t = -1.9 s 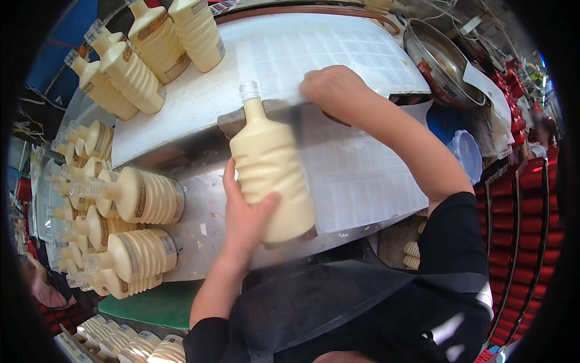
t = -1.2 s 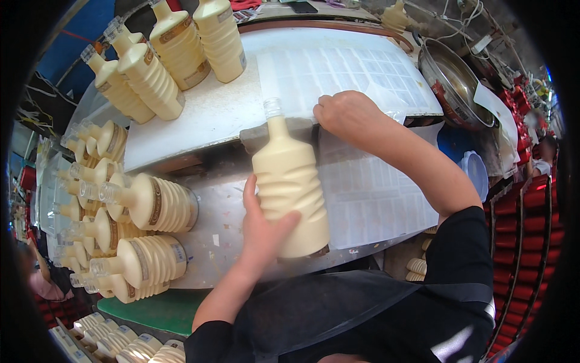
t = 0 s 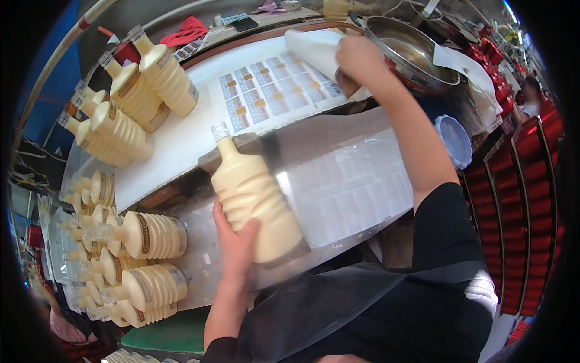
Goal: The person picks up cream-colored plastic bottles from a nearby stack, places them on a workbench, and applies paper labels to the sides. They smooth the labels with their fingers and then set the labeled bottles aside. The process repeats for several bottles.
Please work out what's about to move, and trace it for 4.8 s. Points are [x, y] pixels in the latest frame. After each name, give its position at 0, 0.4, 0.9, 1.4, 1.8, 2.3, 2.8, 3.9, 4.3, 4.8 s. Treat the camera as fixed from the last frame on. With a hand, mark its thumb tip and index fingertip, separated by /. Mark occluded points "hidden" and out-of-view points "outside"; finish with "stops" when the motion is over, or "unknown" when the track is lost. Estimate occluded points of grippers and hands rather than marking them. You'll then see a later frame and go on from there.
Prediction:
cream ribbed bottle: [253, 200] [247, 199] [244, 194] [251, 192] [252, 189] [248, 194] [253, 197] [235, 181] stops
white translucent cover sheet: [319, 50] [408, 35] [483, 116] [483, 116] [483, 116] [483, 116] [483, 116] hidden hidden hidden
white translucent cover sheet: [344, 180] [344, 180] [344, 180] [356, 177] [355, 171] [381, 155] [382, 144] [444, 103] [434, 93] [438, 105]
brown flat scraper: [347, 83] [456, 52] [457, 142] [442, 167] [431, 184] [417, 202] [388, 215] [496, 134] [504, 128] [506, 133]
gold strip label: hidden hidden hidden hidden hidden hidden hidden [404, 78] [391, 78] [362, 104]
left hand: [254, 220]/[220, 195] [248, 219]/[219, 195] [238, 210]/[217, 189] [241, 230]/[226, 211] [246, 232]/[229, 212] [258, 238]/[224, 215] [278, 244]/[259, 223] [334, 183]/[336, 162] [367, 105]/[347, 72] [344, 103]/[343, 100]
right hand: [344, 56]/[345, 55] [459, 27]/[453, 18] [453, 112]/[451, 101] [335, 245]/[337, 246] [324, 237]/[328, 237] [426, 177]/[427, 178] [386, 184]/[387, 178] [500, 96]/[494, 83] [503, 87]/[495, 74] [510, 95]/[501, 84]

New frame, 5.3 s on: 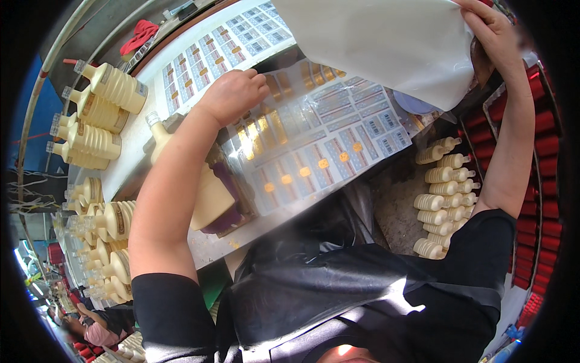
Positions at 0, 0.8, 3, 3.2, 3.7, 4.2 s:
white translucent cover sheet: [385, 44] [381, 50] [366, 74] [373, 75] [351, 61] [361, 27]
brown flat scraper: [481, 64] [478, 72] hidden hidden [470, 97] [463, 15]
gold strip label: hidden hidden [281, 95] [285, 99] [268, 65] [169, 78]
left hand: [253, 96]/[253, 94] [233, 113]/[232, 112] [267, 96]/[265, 72] [261, 89]/[265, 77] [247, 60]/[240, 54] [140, 64]/[140, 61]
right hand: [472, 11]/outside [472, 21]/[456, 10] [460, 90]/[451, 75] [464, 85]/[454, 71] [463, 34]/[448, 14] outside

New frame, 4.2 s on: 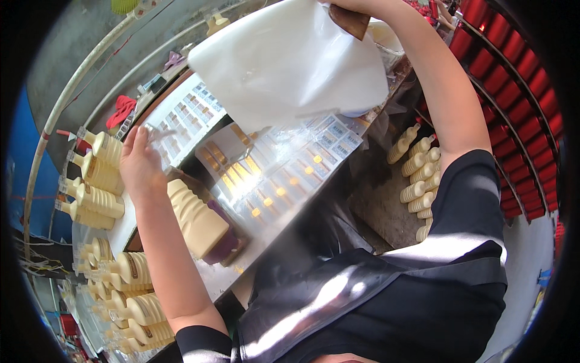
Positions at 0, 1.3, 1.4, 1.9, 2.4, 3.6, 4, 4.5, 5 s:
white translucent cover sheet: [290, 65] [371, 11] [363, 26] stops
brown flat scraper: [349, 21] [414, 18] [399, 32] [301, 170] [306, 174] [255, 145] [256, 154] [258, 157] [266, 167]
gold strip label: [161, 136] [220, 162] [225, 161] [253, 170] [251, 180] [224, 228] [216, 226] stops
gold strip label: [241, 135] [241, 135] [241, 135] [241, 135] [241, 135] [241, 135] [237, 143] [234, 143] [235, 160]
left hand: [139, 127]/[138, 125] [203, 132]/[206, 125] [209, 135]/[214, 128] [245, 179]/[244, 160] [235, 185]/[231, 166] [219, 215]/[215, 197] [212, 217]/[204, 200] [203, 216]/[193, 202] [211, 212]/[201, 195]
right hand: outside outside [389, 7]/[384, 7] [257, 156]/[255, 161] [261, 171]/[247, 164] [234, 138]/[231, 137] [236, 139]/[235, 137] [234, 134]/[238, 132] [227, 149]/[229, 152]

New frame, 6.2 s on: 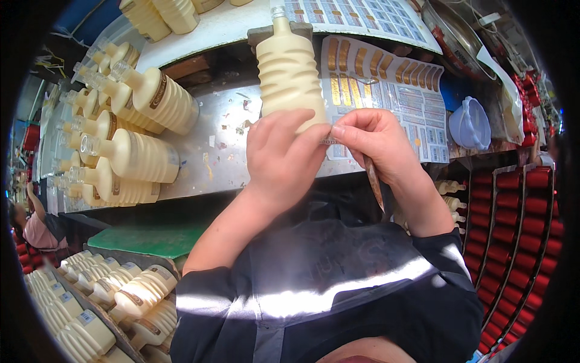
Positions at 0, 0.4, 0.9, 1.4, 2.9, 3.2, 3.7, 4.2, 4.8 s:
cream ribbed bottle: [289, 77] [289, 77] [289, 77] [289, 77] [290, 86] [293, 94] [292, 92] [285, 97] [287, 89]
brown flat scraper: [373, 181] [386, 159] [369, 165] [409, 154] [344, 76] [332, 90] [321, 95] [338, 88] hidden
gold strip label: [328, 139] [320, 129] [319, 122] [380, 112] [285, 34] [292, 53] [291, 54] [292, 49] hidden
left hand: [314, 141]/[323, 123] [304, 129]/[307, 133] [306, 118]/[317, 128] [278, 129]/[268, 113] [265, 67]/[245, 50] [268, 42]/[267, 47] [272, 40]/[270, 50] [248, 48]/[260, 52] [278, 70]/[252, 54]
right hand: [338, 130]/[333, 138] [352, 102]/[334, 96] [326, 118]/[315, 114] [398, 108]/[399, 108] [312, 24]/[308, 29] [312, 45]/[310, 53] [308, 47]/[308, 54] [319, 41]/[321, 45] [473, 56]/[476, 60]

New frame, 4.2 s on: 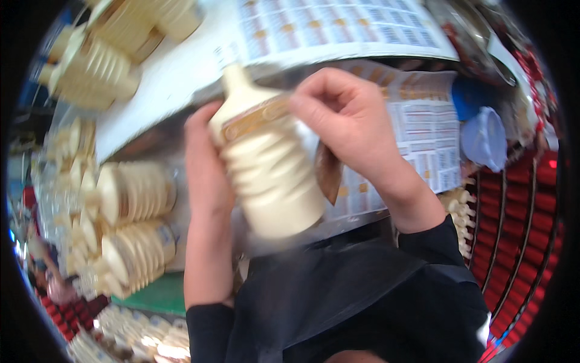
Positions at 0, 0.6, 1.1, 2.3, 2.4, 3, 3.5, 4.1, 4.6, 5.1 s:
brown flat scraper: [328, 172] hidden hidden [321, 165] [318, 166] [316, 172] [318, 170] [320, 167] [326, 162] [325, 162]
left hand: [200, 118]/[220, 108] [245, 149]/[210, 116] [241, 145]/[215, 112] [221, 115]/[217, 100] [237, 110]/[224, 99] stops
right hand: [294, 97]/[298, 99] [482, 45]/[485, 48] unknown

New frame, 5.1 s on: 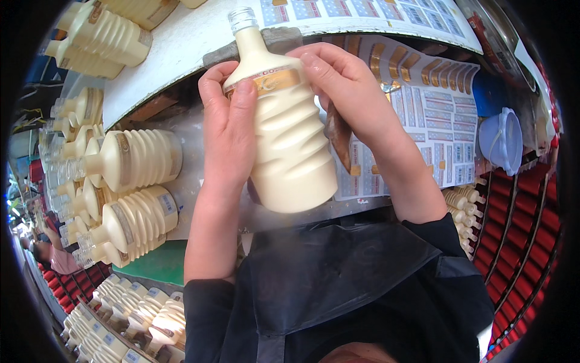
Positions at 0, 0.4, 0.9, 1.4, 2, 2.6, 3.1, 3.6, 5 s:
brown flat scraper: [339, 136] [329, 141] [333, 140] [331, 138] [338, 142] [331, 139] [335, 137] [332, 140] [320, 48]
left hand: [246, 77]/[237, 66] [250, 72]/[239, 67] [234, 72]/[239, 67] [223, 80]/[248, 71] [190, 93]/[251, 67] [236, 78]/[247, 68] [204, 85]/[237, 71] [233, 83]/[240, 74] [239, 71]/[246, 67]
right hand: [299, 58]/[286, 61] [284, 67]/[284, 60] [275, 74]/[290, 61] [284, 71]/[289, 60] [289, 65]/[294, 50] [281, 75]/[293, 61] [286, 73]/[295, 60] [282, 75]/[293, 61] [321, 38]/[326, 11]

